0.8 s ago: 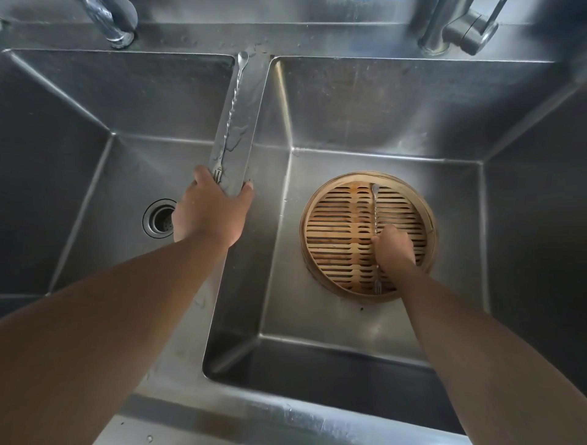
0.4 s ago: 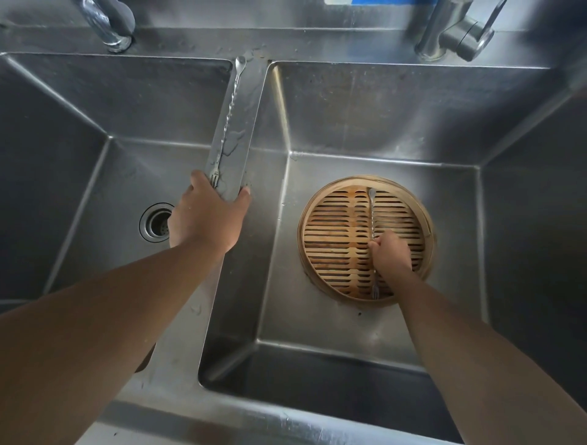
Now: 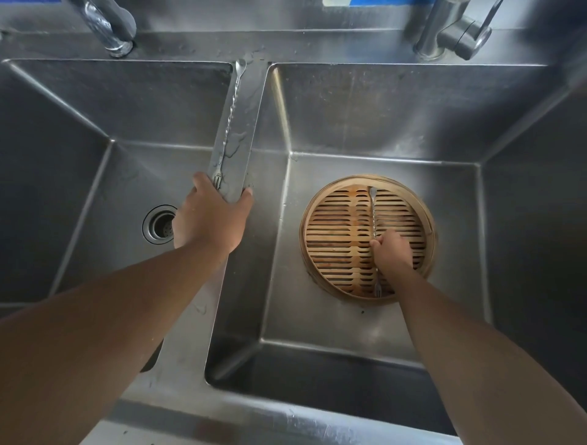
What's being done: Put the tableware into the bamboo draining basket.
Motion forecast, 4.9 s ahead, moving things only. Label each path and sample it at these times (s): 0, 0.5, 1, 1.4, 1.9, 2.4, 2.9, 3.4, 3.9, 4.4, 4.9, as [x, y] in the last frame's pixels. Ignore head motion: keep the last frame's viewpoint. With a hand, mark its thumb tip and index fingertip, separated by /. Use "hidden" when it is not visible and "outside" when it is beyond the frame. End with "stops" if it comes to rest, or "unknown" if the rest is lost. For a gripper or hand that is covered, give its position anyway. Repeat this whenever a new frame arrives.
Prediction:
twisted metal bar spoon with fork end: [229, 124] [229, 124] [229, 124] [239, 130] [261, 131] [342, 196] [352, 242] [347, 241] stops
right hand: [373, 241]/[375, 246] [377, 226]/[378, 230] [241, 106]/[252, 114] [247, 109]/[254, 103] [268, 92]/[274, 97] [348, 181]/[351, 186] [354, 228]/[355, 229] [348, 228]/[351, 233] [344, 230]/[345, 237] stops

